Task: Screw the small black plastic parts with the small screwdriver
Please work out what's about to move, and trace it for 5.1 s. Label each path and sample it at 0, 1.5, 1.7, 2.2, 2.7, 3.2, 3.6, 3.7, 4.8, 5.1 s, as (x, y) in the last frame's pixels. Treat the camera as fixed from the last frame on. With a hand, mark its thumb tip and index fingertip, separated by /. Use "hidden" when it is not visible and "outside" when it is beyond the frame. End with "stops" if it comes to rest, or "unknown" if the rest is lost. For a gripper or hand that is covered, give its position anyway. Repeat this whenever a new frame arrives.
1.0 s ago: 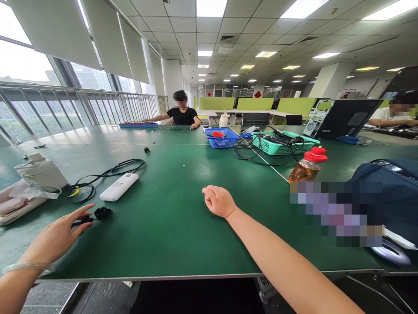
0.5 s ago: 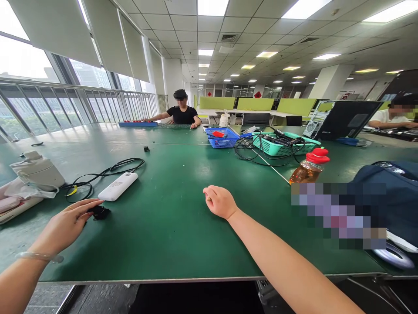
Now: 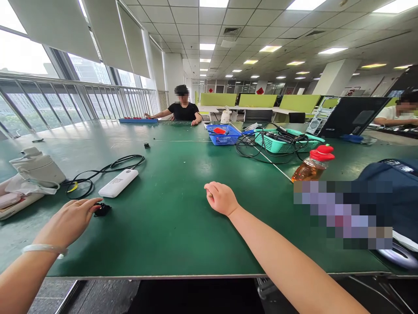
small screwdriver: hidden hidden hidden hidden hidden (208, 191) (218, 184) (217, 185) (219, 190) (219, 191)
black plastic housing: hidden (82, 214) (98, 209) (101, 209) (95, 216) (156, 202) (206, 185) stops
left hand: (97, 205)/(101, 198) (86, 215)/(89, 202) (101, 211)/(104, 200) (106, 210)/(108, 204) (102, 215)/(106, 207) (156, 205)/(160, 197) (209, 186)/(211, 183) (209, 187)/(211, 182) stops
right hand: (210, 192)/(204, 190) (210, 192)/(204, 189) (209, 193)/(204, 191) (209, 194)/(203, 192) (208, 195)/(203, 193) (208, 191)/(202, 189) (214, 181)/(211, 183) (212, 183)/(210, 185) (212, 189)/(215, 195) (211, 190)/(214, 195)

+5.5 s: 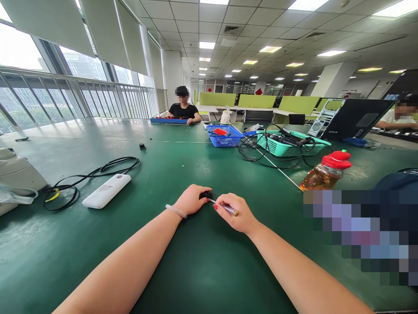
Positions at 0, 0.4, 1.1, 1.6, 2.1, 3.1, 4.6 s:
small screwdriver: (224, 207) (220, 213) (222, 208) (221, 210) (219, 212) stops
right hand: (216, 205)/(219, 211) (209, 214)/(215, 215) (214, 205)/(217, 211) (212, 207)/(216, 214) (212, 207)/(215, 213) (209, 210)/(212, 216) (210, 210)/(213, 216)

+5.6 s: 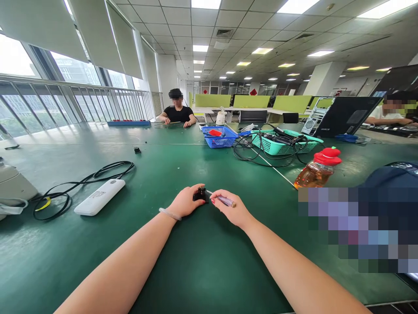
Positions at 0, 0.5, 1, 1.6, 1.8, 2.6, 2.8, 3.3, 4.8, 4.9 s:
small screwdriver: (222, 199) (225, 192) (227, 189) (225, 189) (226, 189) (224, 197) (223, 198) (218, 204) (220, 186) (219, 186)
left hand: (204, 201)/(205, 186) (204, 201)/(206, 186) (204, 201)/(206, 187) (204, 201)/(204, 183) (204, 201)/(204, 183) (204, 203)/(207, 190) (204, 202)/(207, 190) (203, 203)/(206, 189) (193, 190)/(195, 189) (196, 189)/(198, 188)
right hand: (212, 199)/(211, 200) (222, 185)/(216, 187) (229, 180)/(219, 186) (226, 183)/(218, 184) (227, 183)/(218, 184) (215, 193)/(210, 197) (215, 195)/(210, 200) (210, 203)/(202, 206) (219, 188)/(216, 184) (218, 188)/(214, 183)

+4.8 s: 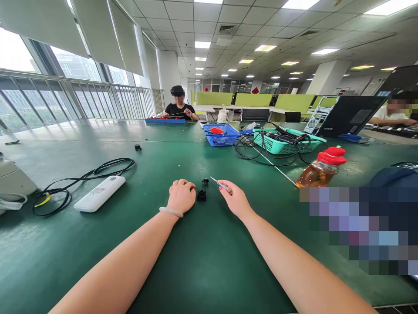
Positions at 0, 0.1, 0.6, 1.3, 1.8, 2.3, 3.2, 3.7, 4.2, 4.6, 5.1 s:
black plastic base part: (202, 195) (202, 195) (198, 192) (199, 192) (200, 194) (199, 197) (82, 228) (60, 245) (63, 247) stops
small black plastic insert: (205, 181) (205, 181) (205, 181) hidden hidden hidden hidden (26, 250) (44, 243) (57, 238) (62, 238)
left hand: (194, 188)/(196, 188) (198, 188)/(199, 186) (202, 194)/(202, 190) (204, 195)/(204, 187) (205, 197)/(206, 193) (202, 199)/(203, 194) (90, 229)/(95, 218) (52, 235)/(52, 218) unknown
right hand: (221, 187)/(217, 183) (220, 187)/(216, 182) (217, 190)/(212, 184) (221, 188)/(216, 187) (236, 179)/(229, 186) (234, 182)/(228, 188) (235, 182)/(228, 187) (234, 182)/(228, 188) stops

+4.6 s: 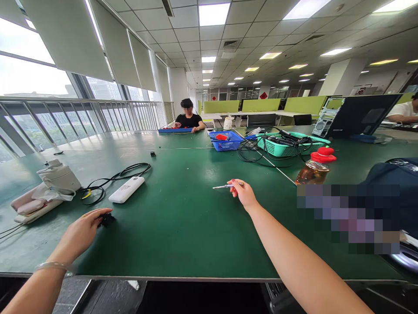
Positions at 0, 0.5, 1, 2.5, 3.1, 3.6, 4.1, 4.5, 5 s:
small screwdriver: (225, 186) (225, 187) (225, 188) (224, 188) (224, 188) (223, 189) (220, 186) (211, 190) (208, 204)
black plastic housing: hidden hidden hidden hidden (115, 217) (116, 218) (202, 197) (205, 192) (205, 193)
right hand: (232, 179)/(228, 185) (231, 180)/(227, 186) (230, 180)/(226, 186) (229, 181)/(226, 187) (228, 181)/(225, 187) (227, 182)/(224, 187) (221, 190)/(217, 187) (212, 192)/(206, 190) (208, 204)/(203, 204)

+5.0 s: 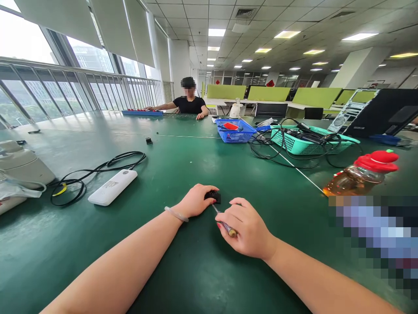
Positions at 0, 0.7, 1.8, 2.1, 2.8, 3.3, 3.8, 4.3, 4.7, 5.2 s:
small screwdriver: (225, 222) (216, 228) (226, 223) (226, 222) (227, 221) (229, 219) (230, 213) (242, 196) (249, 192) (243, 197)
right hand: (223, 221)/(217, 222) (220, 236)/(215, 234) (220, 222)/(222, 227) (221, 221)/(221, 227) (220, 219)/(222, 225) (222, 217)/(224, 222) (226, 213)/(225, 217) (235, 193)/(236, 200) (250, 181)/(251, 193) (238, 190)/(237, 200)

